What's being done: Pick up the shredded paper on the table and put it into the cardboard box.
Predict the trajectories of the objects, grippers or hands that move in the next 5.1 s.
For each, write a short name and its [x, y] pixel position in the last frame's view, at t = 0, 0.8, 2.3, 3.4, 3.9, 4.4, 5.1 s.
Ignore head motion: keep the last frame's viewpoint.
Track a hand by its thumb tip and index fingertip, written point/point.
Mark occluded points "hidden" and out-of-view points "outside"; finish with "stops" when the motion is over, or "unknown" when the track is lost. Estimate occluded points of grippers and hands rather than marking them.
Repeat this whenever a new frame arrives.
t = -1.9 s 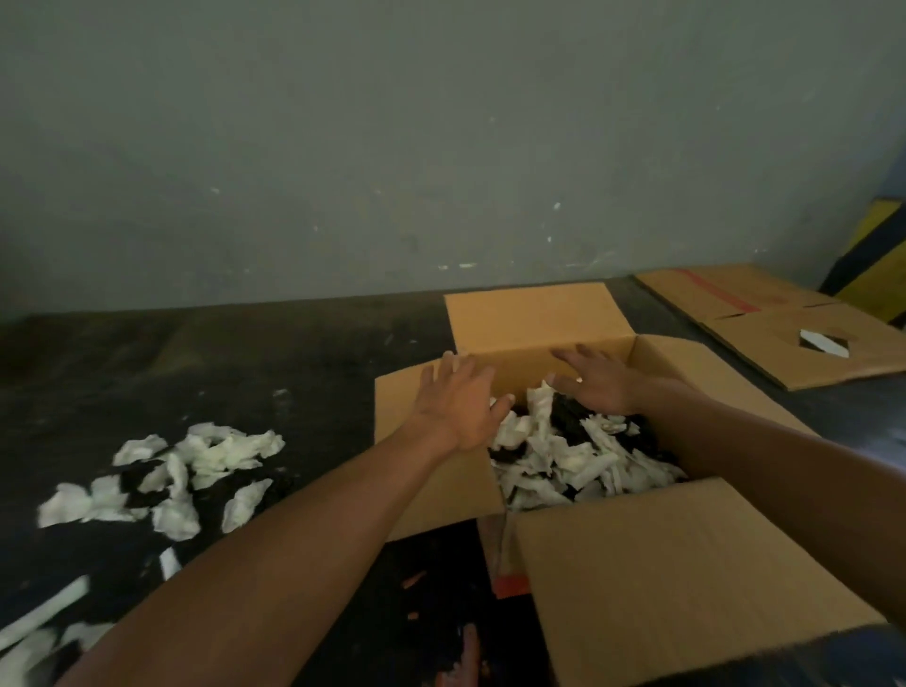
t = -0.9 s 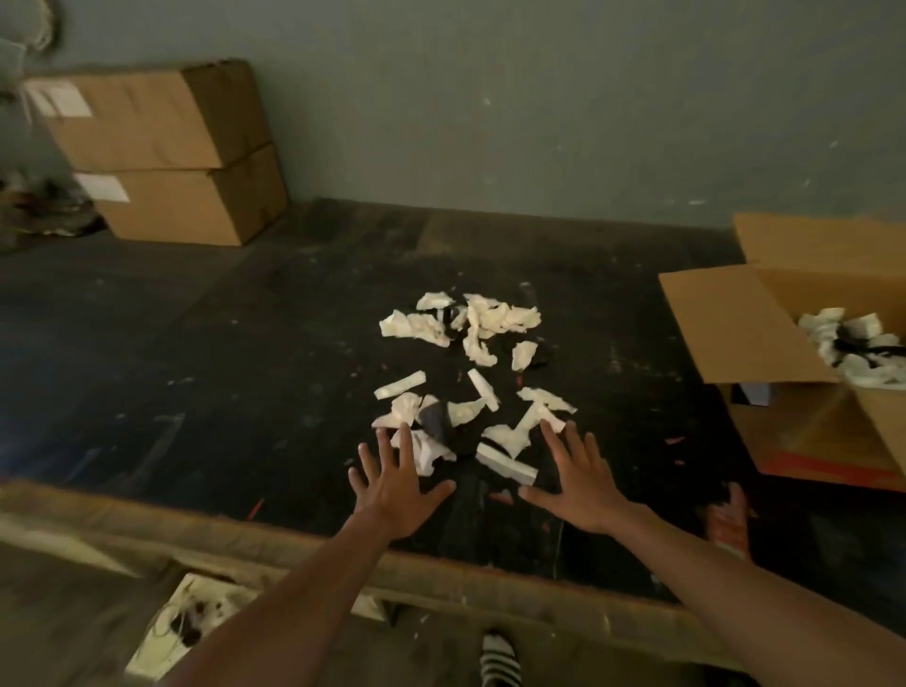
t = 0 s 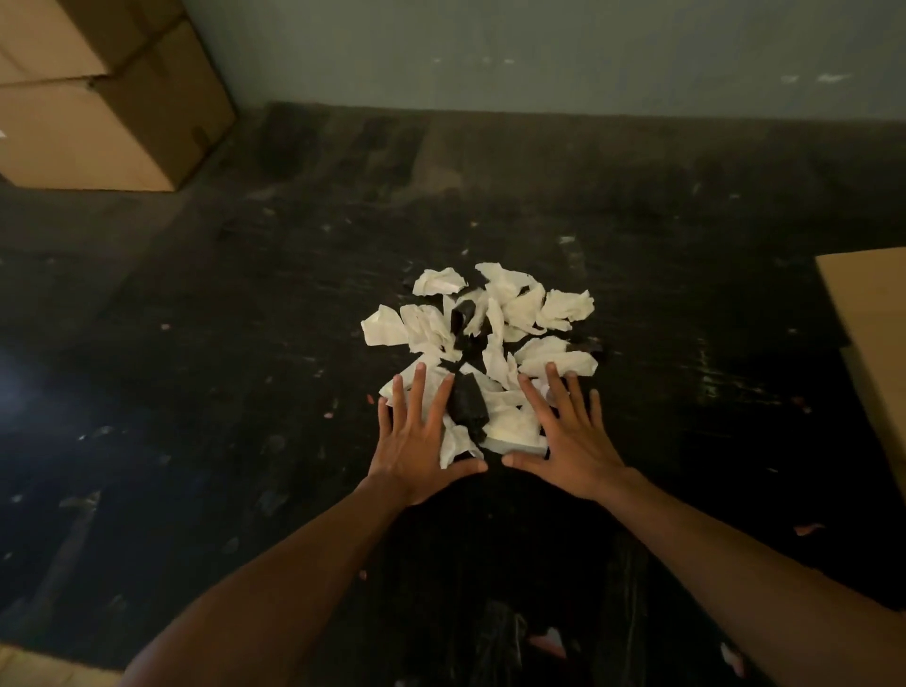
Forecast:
small bunch of shredded paper: [418, 337] [438, 329] [417, 374] [400, 287] [652, 299] outside outside
large bunch of shredded paper: [524, 354] [506, 354] [470, 414] [602, 303] outside outside outside
left hand: [490, 469]/[447, 376] [454, 282]/[450, 276] [437, 408]/[441, 365] [392, 288]/[378, 319] [654, 317]/[646, 350] outside outside
right hand: [500, 464]/[521, 375] [491, 287]/[492, 289] [460, 408]/[460, 380] [582, 326]/[588, 302] outside outside outside

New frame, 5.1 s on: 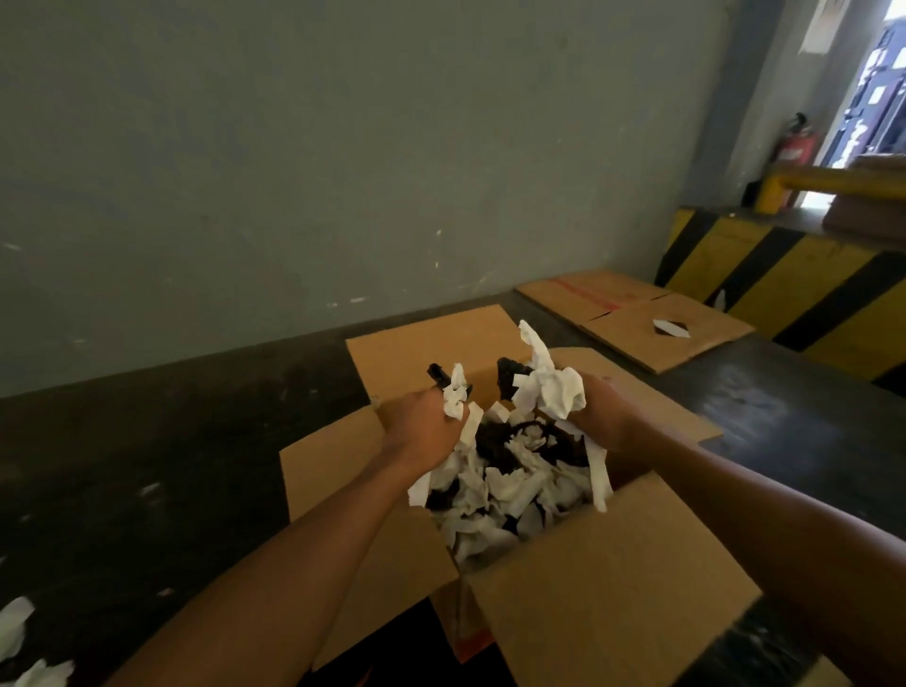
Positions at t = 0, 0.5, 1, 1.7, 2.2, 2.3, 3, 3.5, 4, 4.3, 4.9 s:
small bunch of shredded paper: [453, 401] [462, 431] [432, 459] hidden hidden hidden hidden hidden hidden hidden hidden
large bunch of shredded paper: [546, 387] [519, 405] [493, 430] hidden hidden hidden hidden hidden hidden hidden hidden
left hand: [456, 400]/[452, 418] [479, 434]/[447, 434] [530, 493]/[468, 441] [540, 535]/[481, 468] [534, 534]/[484, 459] [532, 528]/[478, 452] [483, 443]/[452, 441] [496, 442]/[465, 417] [502, 460]/[467, 436] [468, 414]/[462, 399] [202, 581]/[177, 519]
right hand: [553, 399]/[553, 403] [531, 418]/[529, 397] [492, 444]/[492, 419] [561, 522]/[518, 458] [553, 482]/[533, 456] [519, 435]/[509, 417] [491, 418]/[475, 405] [501, 426]/[484, 404] [529, 449]/[519, 420] [504, 401]/[504, 384] [297, 520]/[303, 460]

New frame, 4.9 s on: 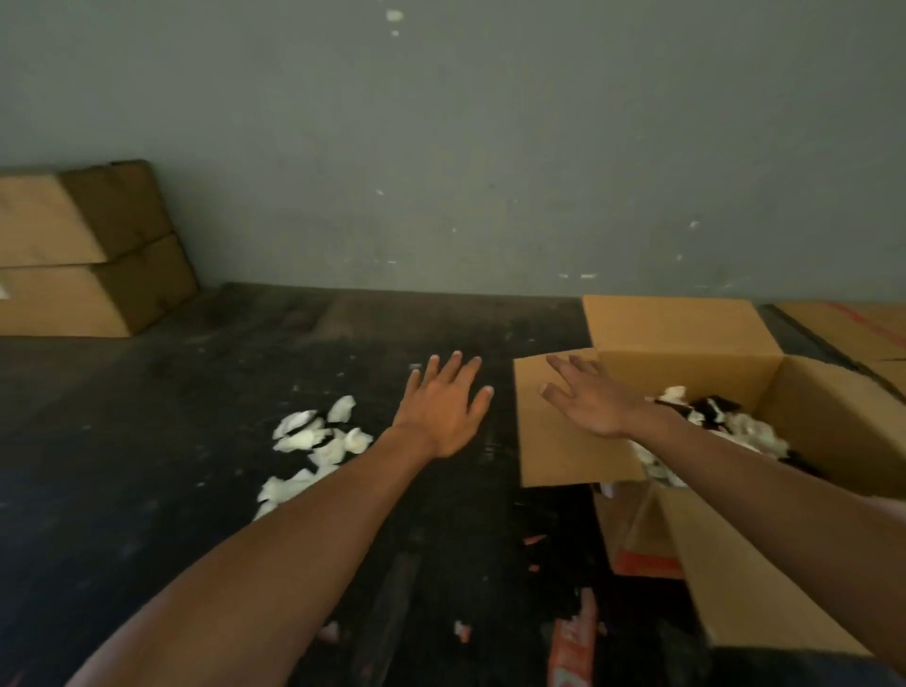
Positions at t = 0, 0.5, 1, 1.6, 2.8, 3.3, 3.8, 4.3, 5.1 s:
wad of white paper scraps: [300, 453] [300, 453] [300, 453] [315, 461] [309, 483] [286, 485] [292, 453] [396, 422] [656, 379]
wad of white and black paper scraps: [340, 439] [340, 439] [340, 439] [339, 448] [348, 458] [344, 475] [362, 451] [497, 431] [800, 407]
left hand: [487, 388]/[476, 353] [270, 571]/[247, 511] [279, 598]/[246, 528] [294, 489]/[296, 412] [286, 479]/[301, 447] [270, 480]/[276, 459] [270, 452]/[276, 436] [378, 424]/[386, 409] [653, 394]/[658, 365]
right hand: [542, 383]/[550, 352] [336, 567]/[366, 493] [290, 588]/[333, 500] [332, 475]/[340, 406] [337, 488]/[325, 439] [343, 486]/[342, 455] [361, 468]/[367, 441] [497, 455]/[505, 427] [796, 431]/[803, 413]

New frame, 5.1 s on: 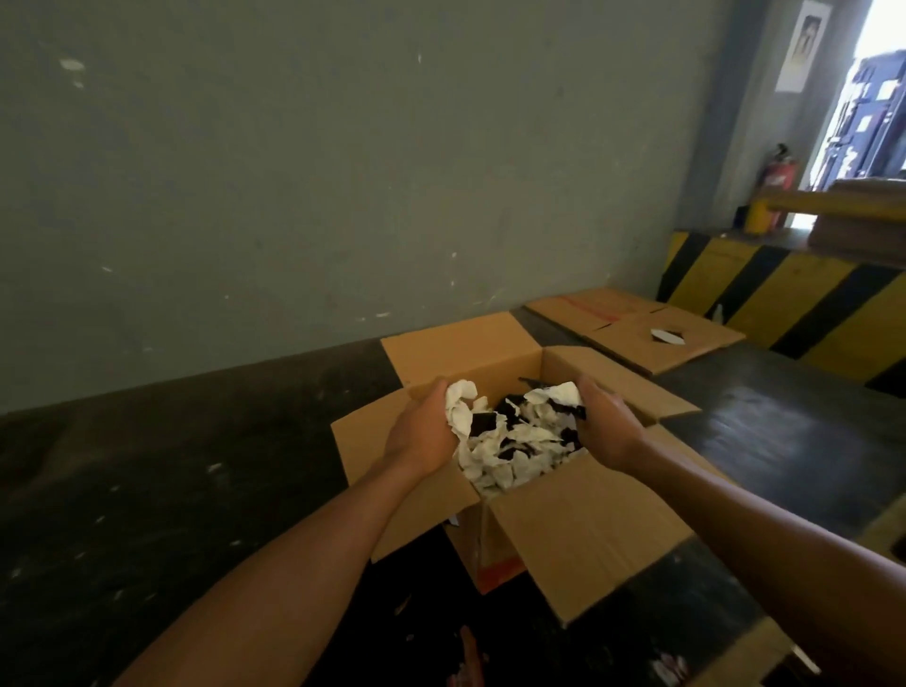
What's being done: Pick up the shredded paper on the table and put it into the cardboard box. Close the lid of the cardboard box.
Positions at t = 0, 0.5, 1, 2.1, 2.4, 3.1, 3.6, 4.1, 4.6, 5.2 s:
wad of white paper scraps: [460, 407] [488, 397] [497, 414] hidden hidden hidden hidden hidden hidden hidden
wad of white and black paper scraps: [561, 397] [543, 386] [527, 405] hidden hidden hidden hidden hidden hidden hidden
left hand: [462, 422]/[458, 394] [491, 405]/[480, 398] [519, 447]/[486, 393] [530, 478]/[493, 419] [535, 506]/[502, 437] [514, 476]/[476, 412] [512, 491]/[475, 435] [532, 486]/[513, 425] [529, 463]/[513, 415] [461, 461]/[428, 420]
right hand: [564, 416]/[564, 401] [559, 398]/[553, 392] [523, 415]/[519, 373] [542, 455]/[516, 416] [563, 494]/[521, 439] [514, 444]/[489, 405] [507, 460]/[482, 418] [539, 458]/[528, 423] [538, 441]/[527, 416] [617, 407]/[614, 396]

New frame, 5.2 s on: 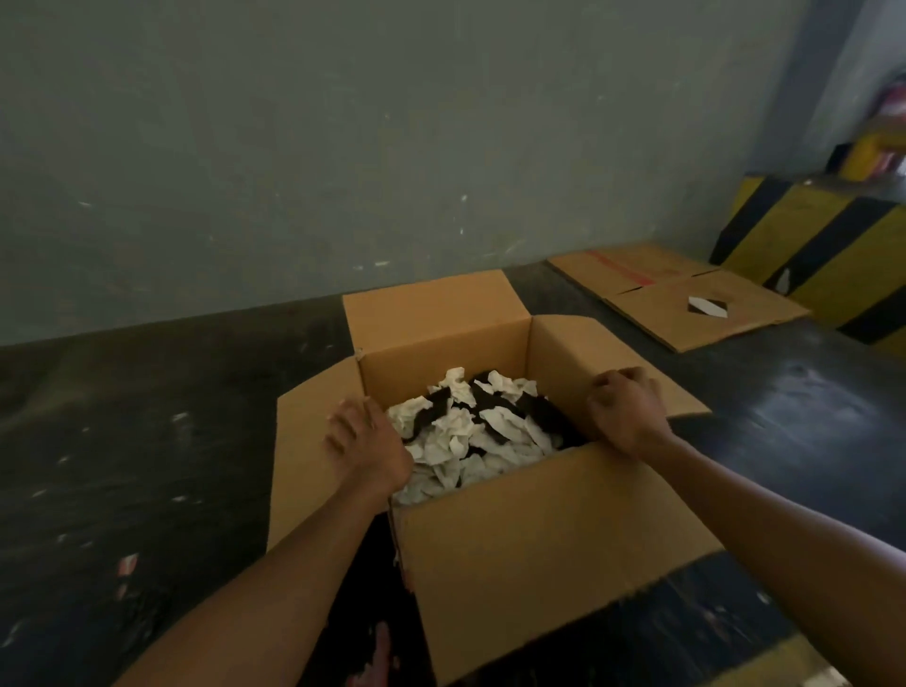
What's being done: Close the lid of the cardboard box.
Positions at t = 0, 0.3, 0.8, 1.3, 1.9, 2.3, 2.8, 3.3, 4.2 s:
cardboard box with red print: [481, 460] [481, 463] [476, 461] [471, 461] [469, 454] [479, 443] [497, 444] [492, 432] [470, 430]
left hand: [395, 446]/[364, 396] [396, 455]/[362, 403] [393, 449]/[360, 397] [360, 428]/[327, 415] [279, 403]/[248, 383] [442, 417]/[451, 401] [389, 546]/[437, 457] [425, 484]/[423, 457] [366, 398]/[334, 375]
right hand: [592, 400]/[594, 385] [640, 407]/[663, 413] [609, 418]/[600, 386] [566, 438]/[572, 405] [566, 441]/[572, 406] [566, 440]/[574, 406] [669, 472]/[601, 429] [650, 422]/[636, 413] [525, 374]/[548, 355]

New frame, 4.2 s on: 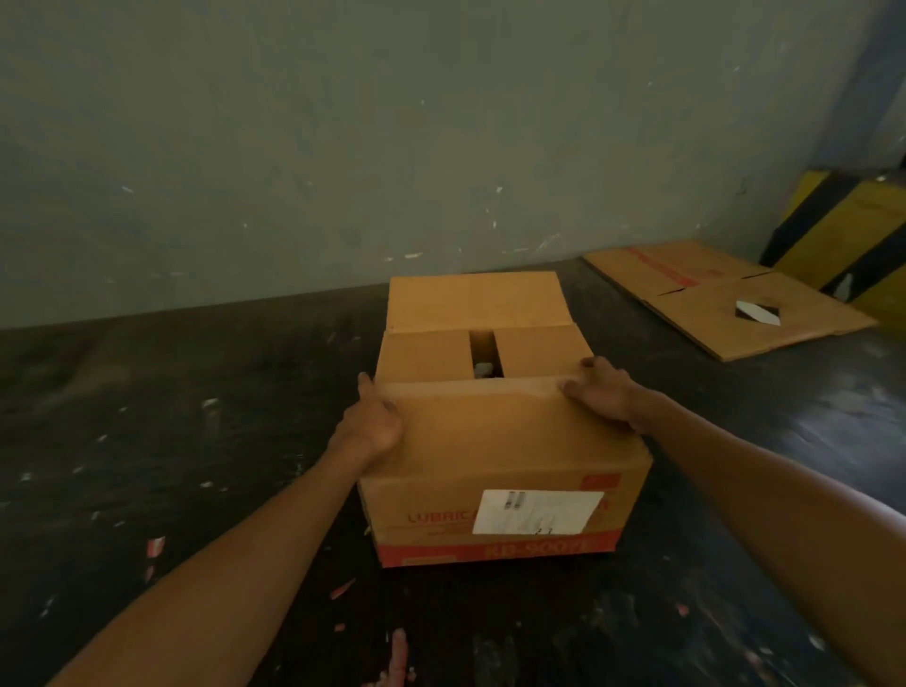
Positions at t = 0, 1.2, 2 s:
cardboard box with red print: [495, 432] [500, 436] [470, 444]
left hand: [391, 397]/[360, 372] [392, 389]/[358, 357] [363, 399]/[361, 375]
right hand: [559, 380]/[584, 360] [589, 358]/[576, 346] [538, 383]/[556, 358]

